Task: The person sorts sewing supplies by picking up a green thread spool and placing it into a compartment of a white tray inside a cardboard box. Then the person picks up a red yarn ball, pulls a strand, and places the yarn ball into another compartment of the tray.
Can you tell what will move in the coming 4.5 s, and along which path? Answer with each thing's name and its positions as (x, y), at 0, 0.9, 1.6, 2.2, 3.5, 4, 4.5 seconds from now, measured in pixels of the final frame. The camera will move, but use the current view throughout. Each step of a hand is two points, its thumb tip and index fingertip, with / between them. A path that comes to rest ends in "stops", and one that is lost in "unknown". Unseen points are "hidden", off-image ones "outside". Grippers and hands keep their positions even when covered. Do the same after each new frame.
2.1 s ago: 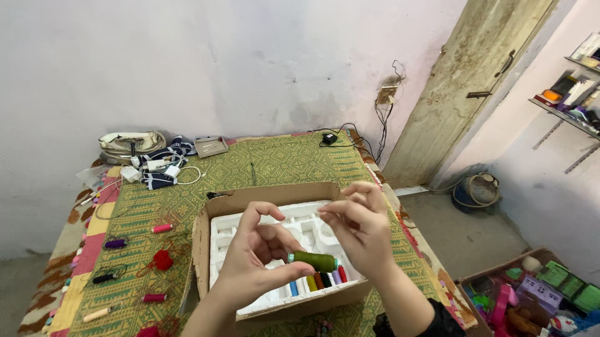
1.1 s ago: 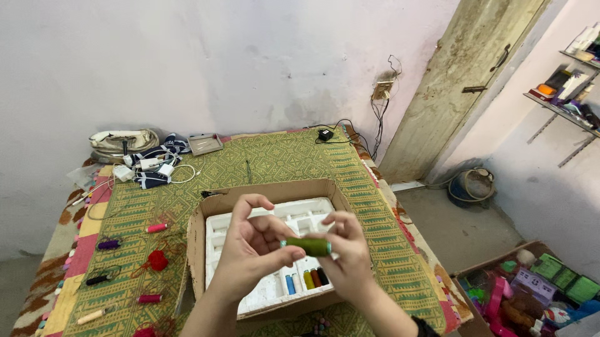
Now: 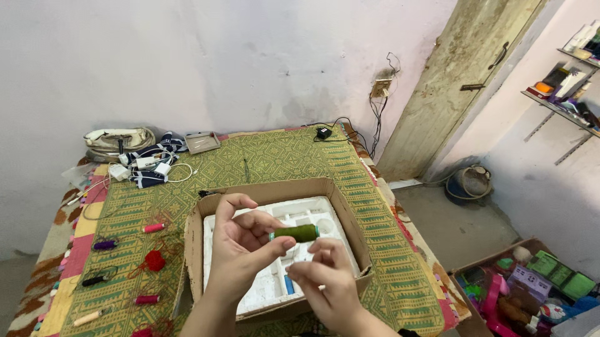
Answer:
green thread spool: (295, 234) (302, 225) (310, 259) (294, 221) (280, 232) (276, 271) (284, 245)
left hand: (287, 242)/(257, 205) (296, 234)/(268, 206) (299, 261)/(281, 215) (290, 228)/(255, 198) (270, 239)/(234, 209) (266, 274)/(239, 227) (282, 252)/(253, 220)
right hand: (295, 275)/(293, 269) (324, 262)/(325, 258) (318, 223)/(315, 219) (316, 260)/(319, 252) (298, 284)/(303, 279) (291, 254)/(287, 247) (308, 270)/(311, 262)

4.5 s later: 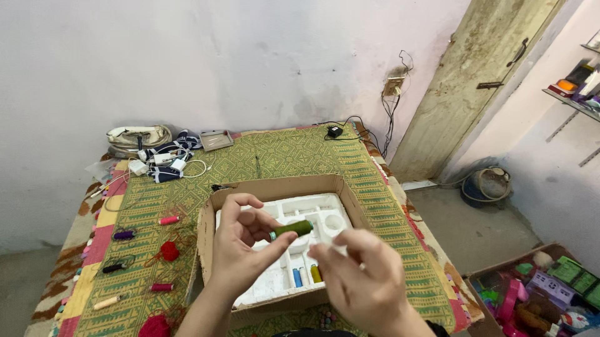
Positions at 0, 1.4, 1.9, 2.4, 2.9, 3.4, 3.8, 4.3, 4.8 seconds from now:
green thread spool: (292, 230) (283, 222) (293, 266) (297, 239) (278, 225) (307, 263) (292, 227) (284, 240) (306, 255)
left hand: (290, 237)/(263, 206) (278, 227)/(249, 199) (281, 267)/(265, 219) (297, 244)/(276, 210) (269, 229)/(242, 198) (303, 268)/(288, 223) (286, 233)/(259, 199) (272, 237)/(251, 198) (305, 260)/(284, 218)
right hand: (314, 252)/(317, 244) (303, 274)/(304, 267) (303, 243)/(299, 235) (326, 231)/(329, 224) (288, 265)/(288, 258) (327, 215)/(325, 207) (317, 262)/(317, 255) (304, 252)/(298, 246) (335, 217)/(337, 211)

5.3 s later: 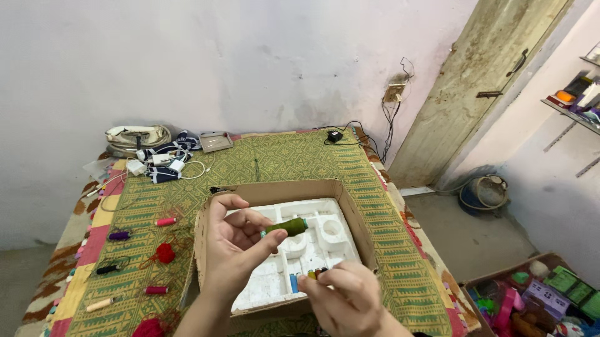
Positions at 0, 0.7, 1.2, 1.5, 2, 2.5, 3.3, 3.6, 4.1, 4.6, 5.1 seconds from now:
green thread spool: (285, 228) (309, 276) (289, 236) (292, 250) (311, 277) (302, 244) (312, 278) (304, 251) (300, 259) (313, 276) (297, 236)
left hand: (279, 236)/(249, 205) (302, 284)/(284, 233) (284, 243)/(255, 209) (282, 253)/(257, 212) (306, 287)/(290, 234) (297, 253)/(268, 213) (308, 287)/(290, 234) (302, 259)/(278, 220) (290, 262)/(266, 216) (309, 285)/(293, 229) (293, 243)/(264, 208)
right hand: (312, 285)/(305, 280) (320, 220)/(320, 212) (311, 281)/(317, 282) (300, 272)/(302, 270) (328, 221)/(324, 215) (322, 290)/(324, 298) (332, 232)/(325, 226) (326, 261)/(331, 254) (310, 268)/(304, 262) (330, 222)/(323, 216) (314, 279)/(324, 284)

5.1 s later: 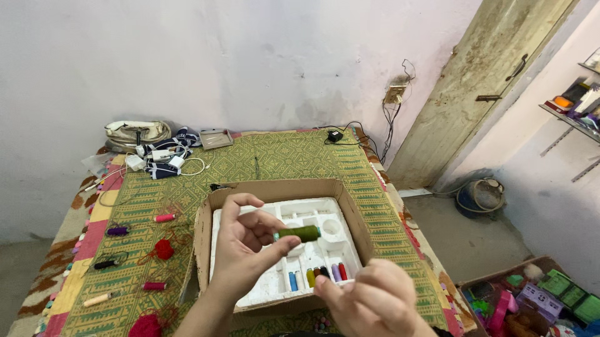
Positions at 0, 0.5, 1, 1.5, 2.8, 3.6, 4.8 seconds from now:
green thread spool: (297, 234) (294, 248) (309, 267) (291, 227) (288, 225) (307, 265) (306, 267)
left hand: (293, 242)/(264, 205) (284, 250)/(257, 208) (302, 274)/(281, 225) (284, 233)/(254, 203) (284, 232)/(254, 201) (298, 272)/(277, 218) (298, 275)/(277, 221)
right hand: (314, 278)/(324, 283) (306, 258)/(304, 255) (342, 217)/(344, 211) (311, 287)/(314, 288) (303, 282)/(312, 281) (311, 220)/(311, 214) (310, 237)/(308, 229)

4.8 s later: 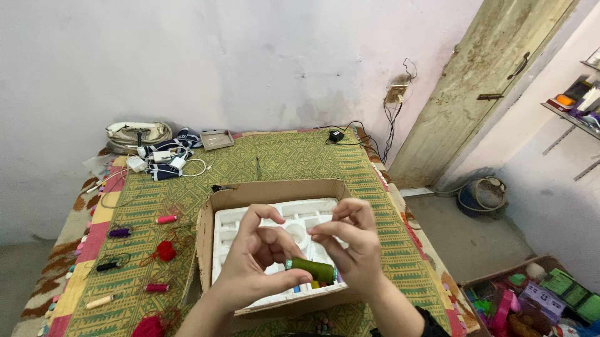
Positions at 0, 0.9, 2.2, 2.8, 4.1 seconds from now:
green thread spool: (311, 270) (289, 233) (349, 234) (351, 244) (353, 281)
left hand: (303, 278)/(281, 223) (278, 235)/(256, 204) (340, 228)/(320, 211) (342, 232)/(324, 220) (307, 234)/(288, 219)
right hand: (315, 239)/(313, 231) (293, 253)/(295, 242) (355, 241)/(355, 226) (350, 251)/(353, 243) (349, 263)/(347, 261)

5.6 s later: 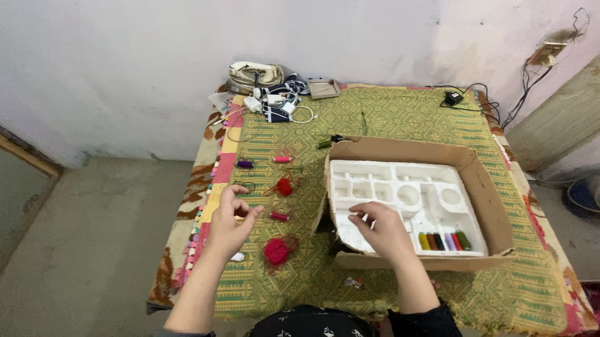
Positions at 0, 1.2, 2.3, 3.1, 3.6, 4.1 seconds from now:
large red yarn ball: (276, 251) (250, 250) (387, 208) (532, 212) outside (525, 170)
left hand: (258, 210)/(244, 193) (253, 260)/(248, 227) (376, 233)/(363, 176) (385, 211)/(374, 195) (329, 244)/(328, 231) (258, 248)/(253, 248)
right hand: (351, 218)/(352, 209) (313, 230)/(314, 222) (383, 238)/(407, 186) (534, 232)/(572, 187) outside (553, 192)/(528, 164)

